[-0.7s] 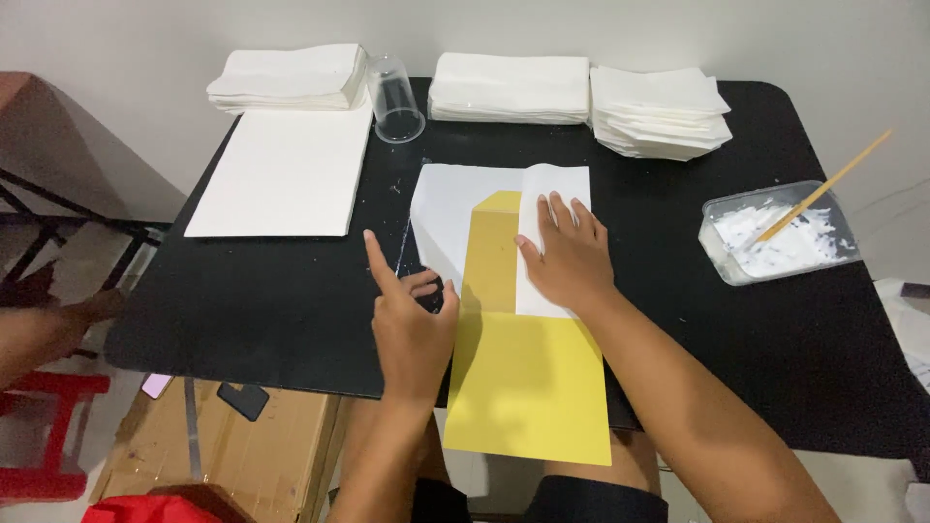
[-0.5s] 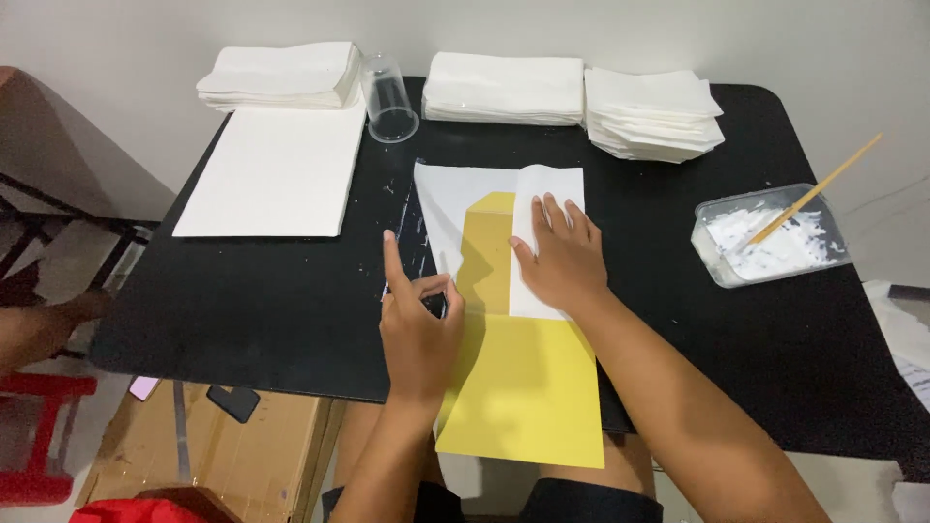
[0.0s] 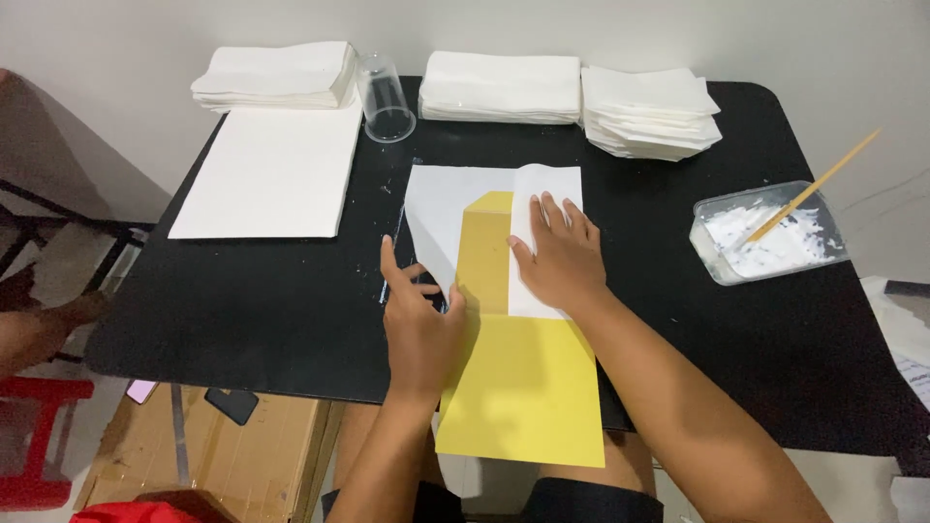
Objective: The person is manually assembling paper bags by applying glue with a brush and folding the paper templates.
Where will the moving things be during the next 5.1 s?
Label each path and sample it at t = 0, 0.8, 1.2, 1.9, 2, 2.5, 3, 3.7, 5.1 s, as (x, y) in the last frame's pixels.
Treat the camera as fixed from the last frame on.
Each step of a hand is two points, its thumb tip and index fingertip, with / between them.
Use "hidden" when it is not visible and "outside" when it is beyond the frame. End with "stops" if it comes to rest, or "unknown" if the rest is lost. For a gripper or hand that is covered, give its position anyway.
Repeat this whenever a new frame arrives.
white paper bag sheet: (501, 238) (517, 238) stops
left hand: (454, 296)/(386, 239) (481, 298)/(466, 241) (489, 306)/(491, 253) (493, 309)/(506, 274) (492, 312)/(505, 276) (502, 315)/(514, 303) (503, 311)/(507, 271) (521, 251)/(527, 224) (537, 330)/(533, 289)
right hand: (514, 236)/(535, 205) (528, 237)/(533, 204) (532, 238)/(536, 204) (536, 236)/(540, 201) (535, 236)/(540, 202) (535, 235)/(539, 201) (535, 235)/(540, 201) (530, 222)/(535, 199) (532, 212)/(538, 201)

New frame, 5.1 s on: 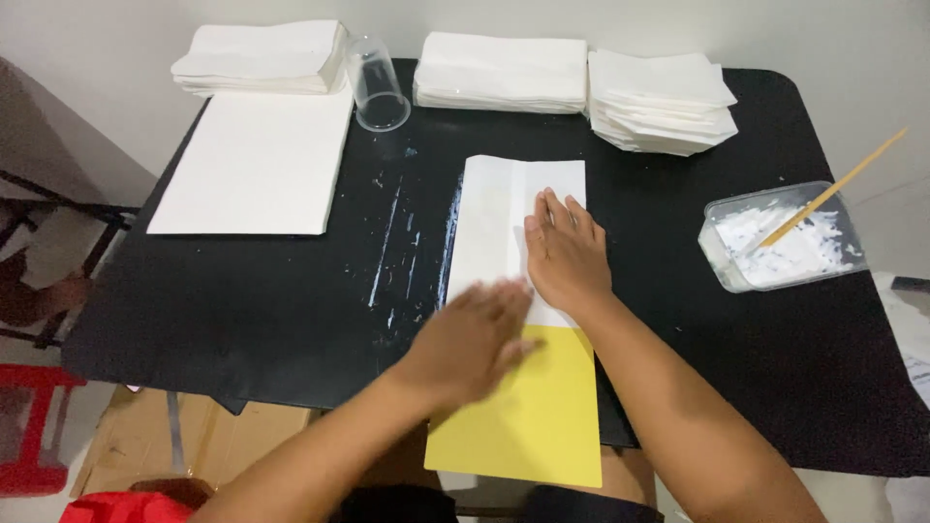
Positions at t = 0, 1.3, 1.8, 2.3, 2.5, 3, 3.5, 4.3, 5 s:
white paper bag sheet: (519, 240) (519, 239) (520, 237) (528, 224) (534, 223) (526, 224) stops
left hand: (535, 346)/(532, 298) (480, 234)/(452, 203) (479, 219)/(447, 182) (478, 185)/(452, 172) (480, 185)/(457, 168) (474, 188)/(457, 161) (489, 202)/(477, 188) (497, 199)/(487, 181) (497, 202)/(493, 175)
right hand: (532, 217)/(540, 202) (564, 221)/(589, 207) (559, 221)/(588, 199) (568, 199)/(602, 185) (583, 193)/(614, 178) (575, 200)/(592, 187) (574, 203)/(582, 188) (555, 200)/(572, 183) (557, 200)/(571, 187)

